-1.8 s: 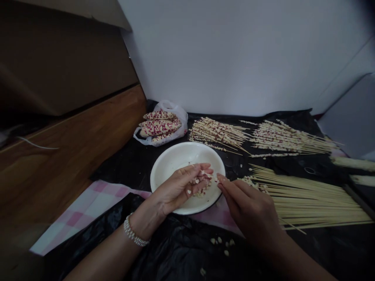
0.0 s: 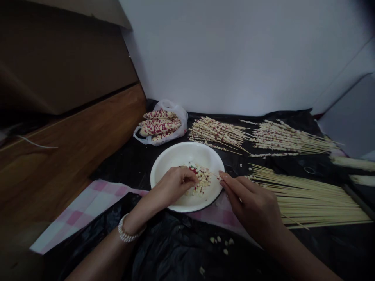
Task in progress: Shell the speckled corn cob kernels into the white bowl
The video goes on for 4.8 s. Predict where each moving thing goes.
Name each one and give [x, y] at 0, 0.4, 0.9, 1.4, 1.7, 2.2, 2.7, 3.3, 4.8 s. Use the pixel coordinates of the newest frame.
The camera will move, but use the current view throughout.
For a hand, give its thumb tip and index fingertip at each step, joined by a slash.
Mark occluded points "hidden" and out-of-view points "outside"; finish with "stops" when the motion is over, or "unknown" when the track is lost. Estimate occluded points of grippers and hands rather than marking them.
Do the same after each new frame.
handful of corn kernels: [193, 181] [195, 186] [192, 165] [190, 165] [190, 164] [189, 164] [189, 167] [199, 186] hidden
left hand: [194, 183]/[200, 185] [190, 189]/[197, 196] [196, 168]/[197, 164] [192, 162]/[190, 157] [191, 160]/[190, 157] [192, 161]/[190, 158] [195, 165]/[191, 162] [207, 187]/[211, 183] [202, 196]/[206, 202]

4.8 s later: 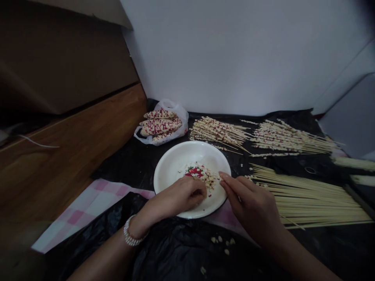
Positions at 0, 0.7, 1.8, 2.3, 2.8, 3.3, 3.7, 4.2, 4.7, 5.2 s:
left hand: [202, 195]/[207, 202] [195, 161]/[193, 157] [197, 163]/[196, 157] [195, 161]/[193, 158] [197, 162]/[193, 159] [196, 163]/[192, 159] [197, 163]/[192, 162] [204, 168]/[198, 167] [194, 157]/[195, 155] [194, 161]/[195, 158]

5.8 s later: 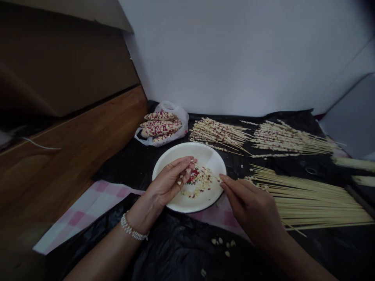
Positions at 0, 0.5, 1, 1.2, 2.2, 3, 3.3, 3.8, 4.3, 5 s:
handful of corn kernels: [189, 168] [190, 169] [191, 174] [191, 175] [193, 171] [189, 167] [189, 168] [190, 170] stops
left hand: [189, 162]/[192, 159] [194, 164]/[195, 161] [195, 167]/[197, 164] [199, 168]/[197, 166] [195, 168]/[199, 160] [192, 162]/[192, 155] [191, 163]/[192, 156] [194, 163]/[196, 160] [196, 163]/[198, 163] [192, 164]/[194, 159]

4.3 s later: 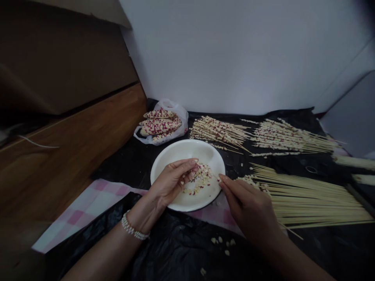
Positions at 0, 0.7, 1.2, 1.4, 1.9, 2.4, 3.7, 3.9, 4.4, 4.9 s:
handful of corn kernels: [190, 171] [190, 170] [191, 173] [192, 170] [196, 173] [196, 184] [189, 168] stops
left hand: [196, 162]/[197, 161] [192, 162]/[194, 158] [194, 163]/[195, 158] [195, 162]/[198, 158] [201, 165]/[205, 163] [198, 188]/[205, 188] [192, 162]/[195, 157] [192, 162]/[195, 157] [190, 161]/[193, 157] [195, 162]/[194, 158]

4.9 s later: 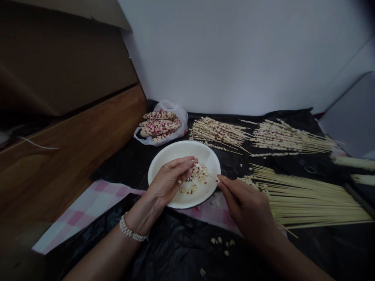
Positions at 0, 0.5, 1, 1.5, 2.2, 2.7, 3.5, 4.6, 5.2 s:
bamboo skewer threaded with corn kernels: [217, 180] [217, 181] [217, 180] [216, 180] [215, 179] [208, 180] [213, 175] [211, 187] [236, 172]
handful of corn kernels: [189, 170] [189, 170] [191, 173] [194, 175] [191, 171] [182, 171] [185, 171] hidden [185, 172]
left hand: [194, 163]/[193, 159] [193, 163]/[194, 158] [193, 163]/[195, 159] [197, 165]/[200, 162] [193, 161]/[196, 157] [177, 155]/[182, 154] [183, 153]/[193, 154] [191, 195]/[194, 196] [191, 170]/[192, 164]
right hand: [223, 187]/[217, 177] [223, 186]/[216, 177] [222, 187]/[216, 178] [222, 187]/[215, 179] [218, 185]/[215, 173] [222, 192]/[215, 198] [223, 186]/[217, 190] [222, 183]/[221, 191] [228, 176]/[219, 185]

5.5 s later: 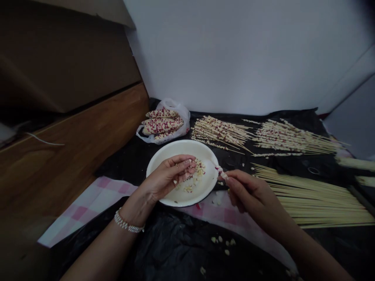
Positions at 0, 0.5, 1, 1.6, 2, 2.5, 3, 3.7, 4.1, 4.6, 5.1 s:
bamboo skewer threaded with corn kernels: [225, 177] [218, 182] [217, 182] [216, 182] [215, 183] [215, 183] [217, 181] [215, 180] [200, 206] [196, 219] [198, 214]
handful of corn kernels: [186, 169] [187, 170] [189, 171] [190, 172] [191, 173] [191, 173] [194, 175] [188, 171] hidden hidden hidden
left hand: [192, 163]/[194, 159] [194, 163]/[195, 161] [197, 163]/[197, 164] [198, 167]/[197, 164] [201, 170]/[197, 164] [200, 168]/[199, 164] [201, 165]/[205, 169] [194, 163]/[197, 160] [196, 170]/[199, 169] [197, 196]/[206, 196] [193, 173]/[200, 172]
right hand: [225, 179]/[218, 183] [221, 187]/[211, 176] [221, 187]/[211, 176] [220, 188]/[212, 178] [220, 188]/[212, 178] [219, 189]/[211, 178] [220, 188]/[211, 177] [217, 184]/[207, 174] [203, 212]/[193, 209] [198, 224]/[189, 226] [200, 222]/[192, 225]

